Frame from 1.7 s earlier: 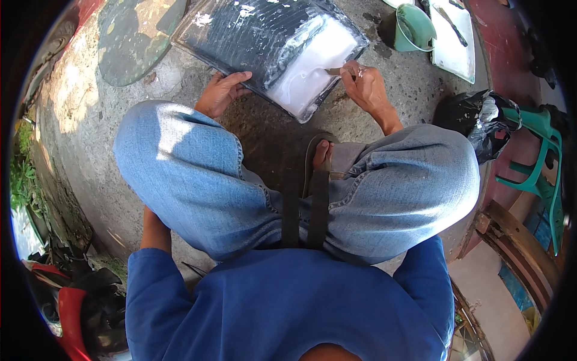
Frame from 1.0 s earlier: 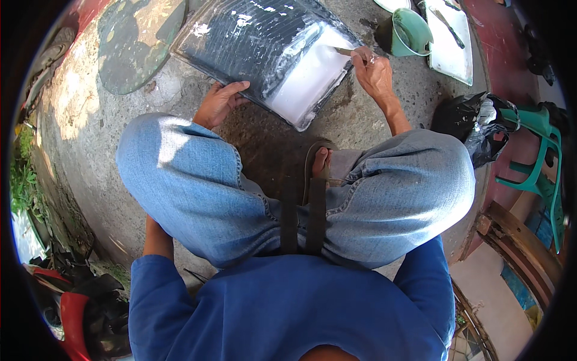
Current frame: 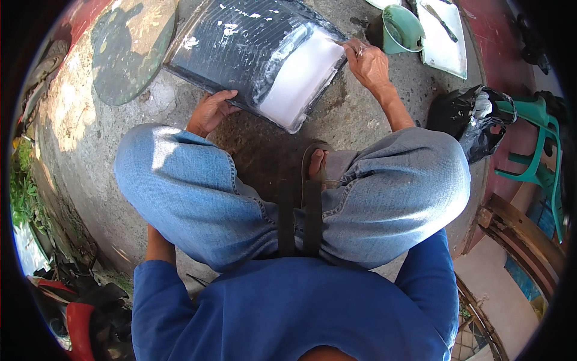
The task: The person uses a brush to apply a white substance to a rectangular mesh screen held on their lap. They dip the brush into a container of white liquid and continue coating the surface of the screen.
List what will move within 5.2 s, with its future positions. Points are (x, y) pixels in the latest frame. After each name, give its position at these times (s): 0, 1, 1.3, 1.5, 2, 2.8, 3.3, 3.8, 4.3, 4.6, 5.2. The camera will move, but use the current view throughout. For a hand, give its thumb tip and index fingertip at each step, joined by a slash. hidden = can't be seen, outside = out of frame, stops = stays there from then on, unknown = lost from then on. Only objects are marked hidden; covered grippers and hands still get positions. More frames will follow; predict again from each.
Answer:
flat wooden stirring stick: (343, 44) (330, 66) (340, 54) (349, 59) (316, 108) (311, 103) (319, 89) (303, 96) (300, 107) (333, 71) (343, 56)
right hand: (346, 48)/(348, 45) (340, 70)/(342, 66) (348, 63)/(348, 61) (356, 58)/(359, 57) (328, 105)/(329, 105) (319, 106)/(320, 102) (329, 90)/(331, 87) (318, 93)/(318, 91) (314, 101)/(315, 97) (344, 68)/(345, 68) (348, 62)/(350, 60)

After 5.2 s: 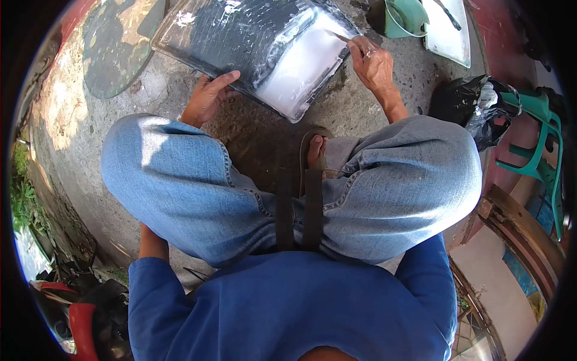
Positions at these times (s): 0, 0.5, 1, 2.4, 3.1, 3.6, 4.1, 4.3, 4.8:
black paint roller tray: (258, 45) (261, 44) (258, 44) (260, 43) (258, 37) (242, 38) (219, 31) (200, 26) (182, 24)
flat wooden stirring stick: (344, 39) (360, 48) (366, 59) (371, 59) (377, 78) stops
left hand: (234, 72)/(236, 66) (235, 71)/(234, 67) (233, 72)/(235, 65) (230, 72)/(237, 68) (229, 77)/(240, 70) (217, 80)/(228, 74) (197, 77)/(209, 70) (181, 71)/(192, 64) (161, 67)/(171, 61)
right hand: (351, 46)/(352, 44) (380, 54)/(375, 55) (391, 69)/(387, 70) (382, 78)/(385, 71) (383, 90)/(393, 84) (359, 92)/(366, 86) (352, 94)/(356, 85) (351, 92)/(354, 83) (354, 67)/(357, 59)

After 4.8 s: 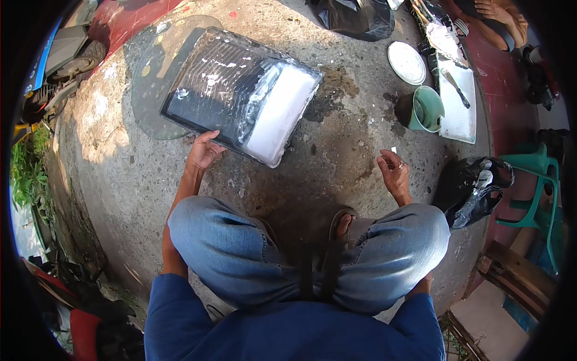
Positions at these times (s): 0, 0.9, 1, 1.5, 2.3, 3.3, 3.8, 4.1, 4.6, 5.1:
wide wooden-handled paintbrush: hidden (445, 28) (445, 28) (445, 28) (432, 21) (450, 38) (426, 38) (441, 51) (435, 104) (421, 108)
left hand: (217, 130)/(225, 125) (198, 160)/(202, 153) (186, 166)/(189, 161) (124, 223)/(124, 220) (131, 287)/(132, 285) (122, 135)/(115, 125) (227, 73)/(224, 60) (204, 85)/(204, 76) (217, 75)/(216, 69) (219, 80)/(216, 75)
right hand: (380, 159)/(383, 151) (435, 110)/(440, 116) (441, 92)/(444, 96) (407, 26)/(408, 24) (414, 4)/(414, 2) (475, 42)/(473, 40) (447, 22)/(444, 21) (464, 40)/(462, 38) (454, 92)/(454, 89) (432, 100)/(433, 99)

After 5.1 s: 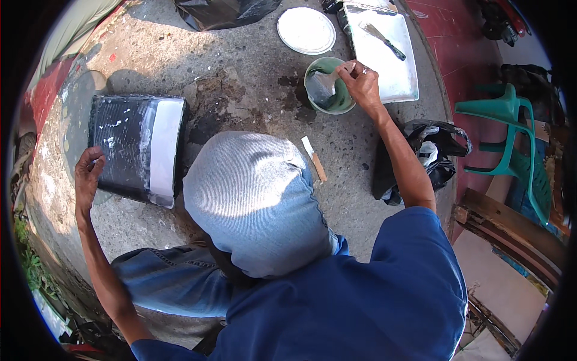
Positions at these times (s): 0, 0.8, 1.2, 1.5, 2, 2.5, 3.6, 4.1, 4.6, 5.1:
wide wooden-handled paintbrush: (330, 80) (326, 85) (333, 81) (337, 79) (339, 81) (333, 82) (343, 84) (346, 83) (354, 84) (360, 79)
left hand: (102, 157)/(101, 149) (102, 161)/(102, 153) (105, 158)/(104, 151) (106, 158)/(105, 151) (106, 159)/(106, 151) (106, 161)/(106, 154) (103, 163)/(104, 155) (105, 158)/(103, 166) stops
right hand: (339, 69)/(343, 67) (328, 81)/(332, 77) (340, 71)/(343, 71) (357, 66)/(357, 69) (354, 68)/(356, 70) (338, 75)/(344, 78) (354, 83)/(357, 83) (355, 91)/(359, 89) (380, 82)/(377, 84) (392, 82)/(389, 84)

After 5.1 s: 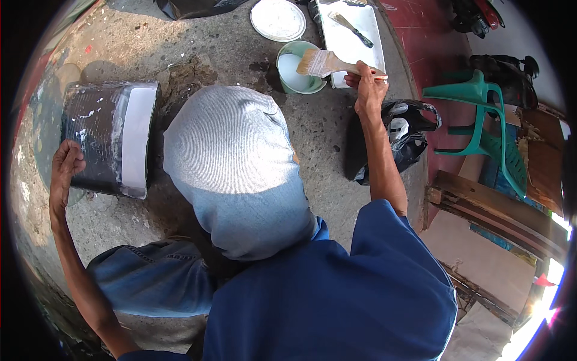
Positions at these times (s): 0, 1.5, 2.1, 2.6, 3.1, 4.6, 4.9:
wide wooden-handled paintbrush: (332, 64) (325, 101) (328, 110) (346, 125) (343, 124) (341, 114) (330, 100)
left hand: (77, 143)/(78, 151) (280, 60)/(278, 60) stops
right hand: (363, 63)/(360, 66) (350, 119)/(342, 117) (356, 129)/(349, 128) (370, 138)/(363, 137) (351, 140)/(351, 137) (385, 129)/(363, 129) (367, 116)/(352, 119)

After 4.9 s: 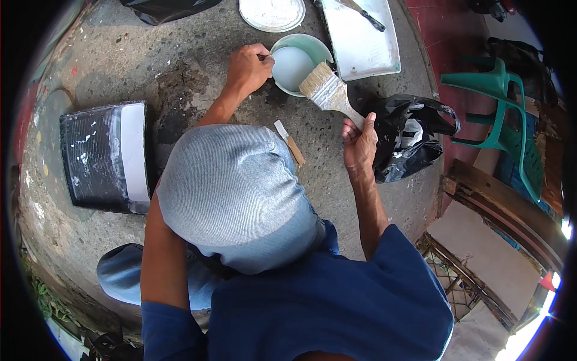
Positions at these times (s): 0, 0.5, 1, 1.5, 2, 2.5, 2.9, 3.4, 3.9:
wide wooden-handled paintbrush: (334, 96) (356, 123) (354, 87) (359, 49) (339, 50) (333, 57) (340, 61) (366, 54) (334, 63)
small green plastic bucket: (301, 64) (302, 64) (296, 65) (294, 62) (291, 62) (280, 60) stops
left hand: (272, 58)/(270, 60) (270, 57)/(267, 57) (272, 41)/(271, 40) (274, 77)/(265, 87) (268, 74)/(263, 79) (254, 63)/(248, 67) stops
right hand: (375, 115)/(359, 117) (384, 136)/(376, 136) (389, 84)/(382, 87) (400, 40)/(391, 47) (371, 38)/(367, 44) (360, 47)/(357, 51) (371, 52)/(368, 56) (399, 62)/(389, 59) (366, 64)/(358, 59)

